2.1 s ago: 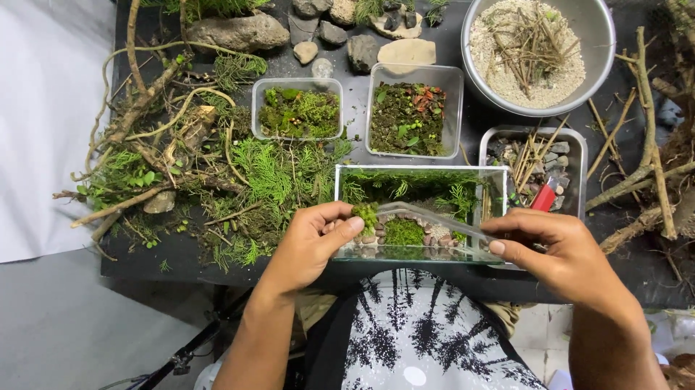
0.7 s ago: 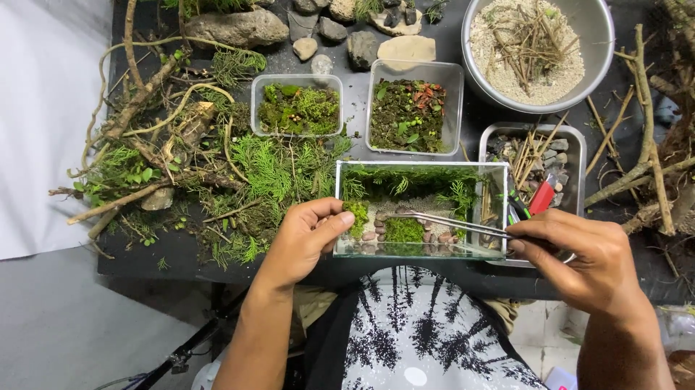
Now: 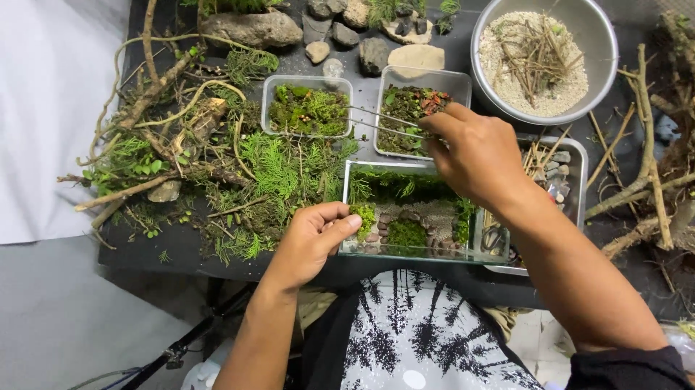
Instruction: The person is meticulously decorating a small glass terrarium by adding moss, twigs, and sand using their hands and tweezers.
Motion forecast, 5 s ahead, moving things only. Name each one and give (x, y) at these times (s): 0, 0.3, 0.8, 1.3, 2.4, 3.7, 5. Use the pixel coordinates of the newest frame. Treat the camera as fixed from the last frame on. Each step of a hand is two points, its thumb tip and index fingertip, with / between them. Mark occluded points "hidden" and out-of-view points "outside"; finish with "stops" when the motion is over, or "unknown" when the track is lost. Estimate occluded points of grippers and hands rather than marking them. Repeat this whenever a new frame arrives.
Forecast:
long metal tweezers: (400, 126) (424, 145) (464, 225) (461, 220) (423, 210) (472, 231) (439, 221)
small green moss clump: (363, 217) (361, 211) (369, 208) (367, 206) (367, 206) (385, 228) (361, 192)
left hand: (359, 221)/(357, 233) (357, 215)/(356, 228) (366, 212)/(360, 232) (344, 200)/(359, 199) (340, 207)/(353, 202) (375, 230)/(383, 219) (343, 197)/(356, 191)
right hand: (431, 142)/(425, 132) (454, 161)/(449, 150) (501, 243)/(498, 219) (493, 231)/(487, 217) (445, 223)/(449, 222) (523, 248)/(517, 231) (476, 238)/(477, 225)

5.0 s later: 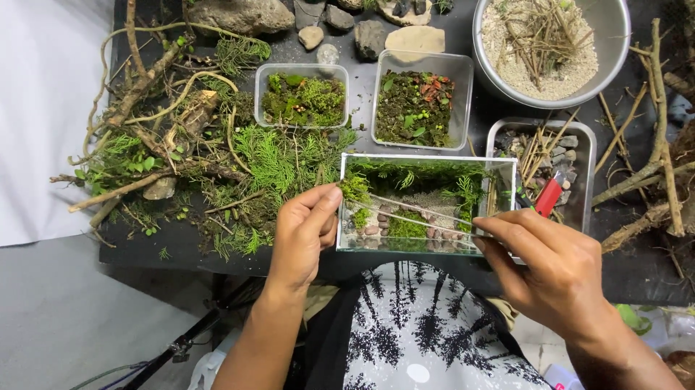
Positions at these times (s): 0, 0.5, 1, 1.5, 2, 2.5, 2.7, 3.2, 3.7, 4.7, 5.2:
long metal tweezers: (437, 219) (435, 220) (439, 217) (430, 212) (437, 207) (419, 203) (417, 201) (420, 204) (417, 203) (417, 202) (423, 203)
small green moss clump: (355, 190) (350, 186) (352, 184) (351, 176) (362, 188) (357, 194) (355, 194) stops
left hand: (337, 195)/(351, 188) (332, 193)/(339, 203) (338, 194)/(344, 202) (347, 198)/(345, 213) (330, 200)/(335, 180) (335, 207)/(339, 192) stops
right hand: (476, 236)/(476, 223) (477, 239)/(478, 227) (481, 241)/(484, 225) (469, 237)/(472, 222) (481, 227)/(481, 214) (439, 210)/(443, 216) (437, 206)/(440, 212) (443, 216)/(441, 212) (440, 210)/(440, 213) (439, 211)/(440, 214) (449, 220)/(448, 216)

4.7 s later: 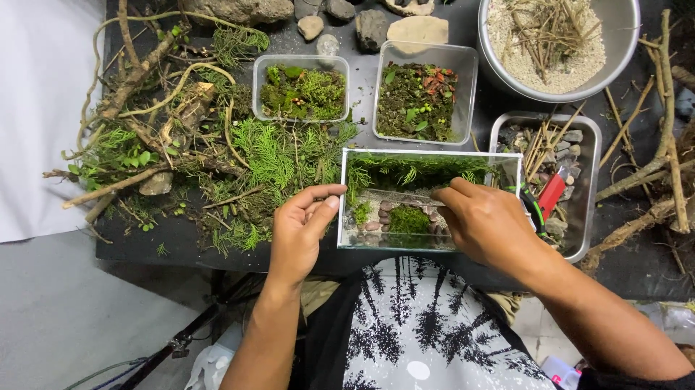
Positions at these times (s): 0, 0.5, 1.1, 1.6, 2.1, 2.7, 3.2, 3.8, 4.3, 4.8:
long metal tweezers: (419, 198) (426, 199) (418, 199) (418, 201) (413, 197) (424, 202) (414, 200) (430, 205) (421, 210) (431, 206)
right hand: (442, 207)/(443, 210) (453, 216)/(451, 213) (439, 210)/(437, 211) (444, 216)/(443, 223) (436, 208)/(432, 213) (452, 214)/(446, 214) (439, 210)/(433, 211) (460, 220)/(459, 222) (445, 218)/(443, 224) (459, 217)/(459, 218)

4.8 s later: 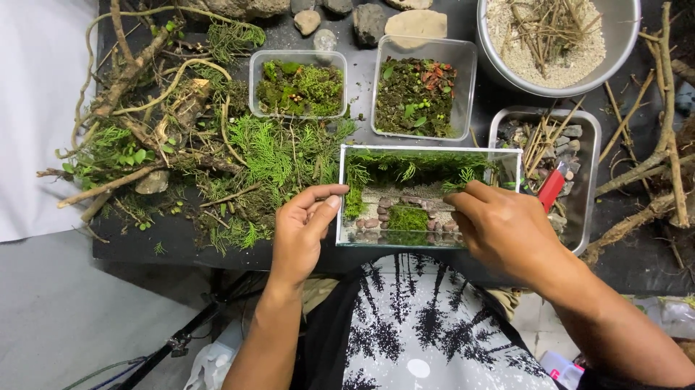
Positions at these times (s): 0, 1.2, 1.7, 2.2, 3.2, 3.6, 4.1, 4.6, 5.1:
long metal tweezers: (429, 203) (413, 207) (421, 206) (427, 208) (454, 200) (478, 214) (439, 212) (443, 209) (467, 200)
small reddish pebble: hidden hidden hidden hidden hidden hidden (364, 185) (368, 187) (401, 185)
left hand: (336, 201)/(346, 191) (337, 201)/(348, 191) (337, 200)/(348, 190) (338, 200)/(349, 190) (334, 198)/(343, 185) (325, 182)/(355, 160) (361, 188)/(364, 162) (361, 185)/(377, 171) (351, 190)/(354, 161)
right hand: (457, 213)/(457, 214) (449, 214)/(443, 221) (457, 215)/(455, 221) (463, 215)/(461, 226) (489, 213)/(484, 201) (525, 242)/(529, 221) (477, 240)/(477, 222) (488, 230)/(487, 219) (513, 216)/(514, 205)

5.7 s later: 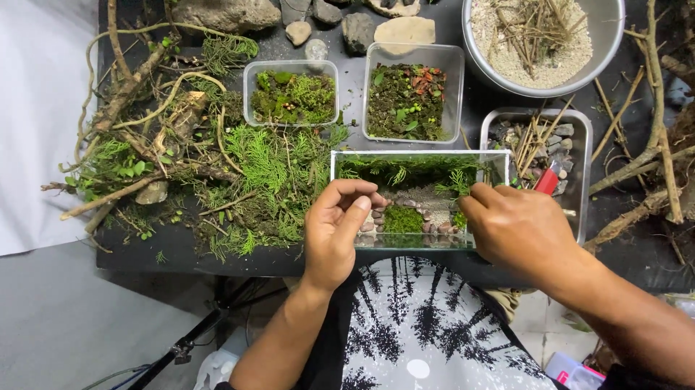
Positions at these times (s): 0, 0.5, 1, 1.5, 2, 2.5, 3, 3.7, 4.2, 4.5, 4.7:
long metal tweezers: (458, 202) hidden hidden hidden hidden hidden hidden (571, 215) (539, 194) (532, 183) (537, 184)
left hand: (366, 201)/(375, 190) (378, 200)/(397, 189) (362, 209)/(385, 220) (368, 217)/(410, 196) (372, 214)/(414, 197) (382, 216)/(423, 199) (384, 217)/(424, 196) (400, 237)/(404, 239) (396, 231)/(385, 249) (388, 191)/(381, 195) (385, 194)/(382, 198)
right hand: (482, 213)/(480, 220) (482, 212)/(481, 221) (497, 207)/(497, 220) (510, 222)/(504, 224) (511, 219)/(506, 220) (507, 221)/(502, 219) (507, 229)/(505, 226) (613, 244)/(614, 217) (550, 204)/(558, 194) (532, 198)/(541, 190) (541, 185)/(552, 176)

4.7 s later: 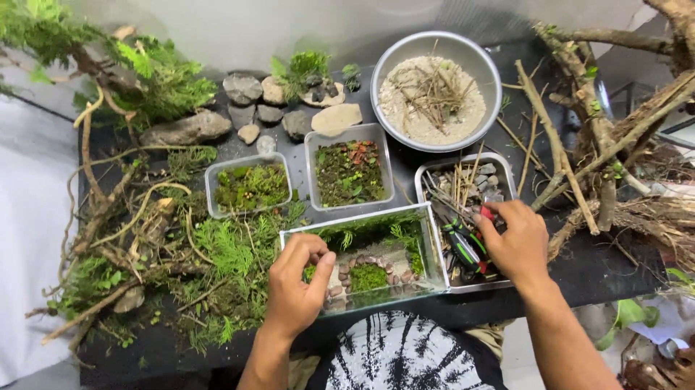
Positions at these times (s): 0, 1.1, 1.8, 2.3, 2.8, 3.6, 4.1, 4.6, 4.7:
long metal tweezers: (469, 219) (489, 228) (489, 228) (489, 228) (508, 228) (506, 201) stops
bunch of thin dry twigs: (432, 92) (429, 91) (446, 87) (455, 77) stops
green and black handled pliers: (463, 245) (463, 245) (463, 245) (463, 245) (463, 245) (496, 224) (479, 202) (472, 206) (472, 203)
right hand: (477, 217)/(485, 207) (446, 80)/(423, 56) (444, 101)/(429, 99) (463, 216)/(458, 178) (501, 226)/(498, 217) (484, 219)/(485, 203) (462, 227)/(469, 214) (460, 232)/(462, 230) (466, 226)/(468, 230)

